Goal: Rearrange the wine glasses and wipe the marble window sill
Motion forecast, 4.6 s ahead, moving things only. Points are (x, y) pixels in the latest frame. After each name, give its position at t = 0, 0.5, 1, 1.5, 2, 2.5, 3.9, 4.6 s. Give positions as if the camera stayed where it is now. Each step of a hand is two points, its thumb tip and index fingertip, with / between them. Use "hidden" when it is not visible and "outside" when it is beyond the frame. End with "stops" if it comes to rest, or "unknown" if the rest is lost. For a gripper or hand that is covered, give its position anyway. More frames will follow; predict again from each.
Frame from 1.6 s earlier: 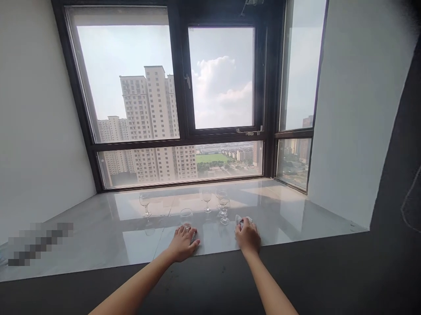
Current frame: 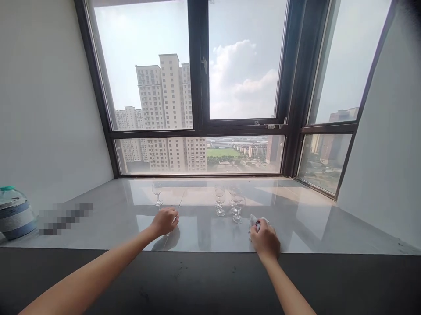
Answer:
clear wine glass: (157, 192) (157, 192) (160, 194) (169, 209) (184, 212) stops
left hand: (177, 217)/(175, 221) (154, 205)/(149, 205) (164, 199)/(161, 200) (173, 220)/(172, 222) (187, 224)/(185, 225) stops

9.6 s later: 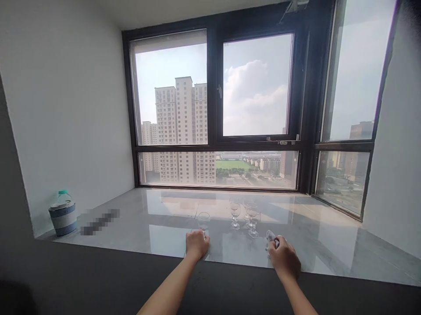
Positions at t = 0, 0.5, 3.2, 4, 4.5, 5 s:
crumpled white wiping cloth: (273, 239) (272, 238) (204, 211) stops
right hand: (275, 242)/(276, 239) (275, 242)/(276, 239) (196, 215)/(201, 200) (189, 222)/(198, 204) (189, 223)/(198, 207) (188, 225)/(197, 208)

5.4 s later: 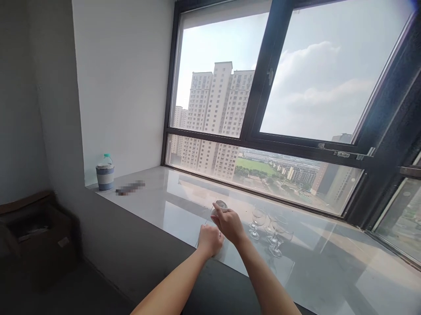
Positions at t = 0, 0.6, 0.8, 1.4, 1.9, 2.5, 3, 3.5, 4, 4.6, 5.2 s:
clear wine glass: (219, 217) (219, 219) (218, 219) (221, 222) (230, 221) (249, 224) (250, 226) (254, 223) (256, 227) stops
crumpled white wiping cloth: (219, 208) (228, 227) (227, 228) (289, 265) (305, 264) (306, 266) stops
left hand: (221, 233)/(218, 235) (221, 231)/(219, 236) (221, 231)/(219, 236) (224, 233)/(217, 239) (237, 237)/(227, 240) (254, 243)/(245, 241) (251, 242)/(248, 241) (252, 240)/(251, 234) (256, 241)/(256, 236) stops
right hand: (213, 215)/(213, 204) (235, 223)/(234, 217) (231, 227)/(233, 218) (289, 267)/(293, 257) (307, 270)/(316, 261) (312, 274)/(309, 261) (311, 273)/(310, 265) (311, 273)/(312, 266) (311, 273)/(314, 267) (311, 274)/(312, 269) (310, 275)/(312, 272)

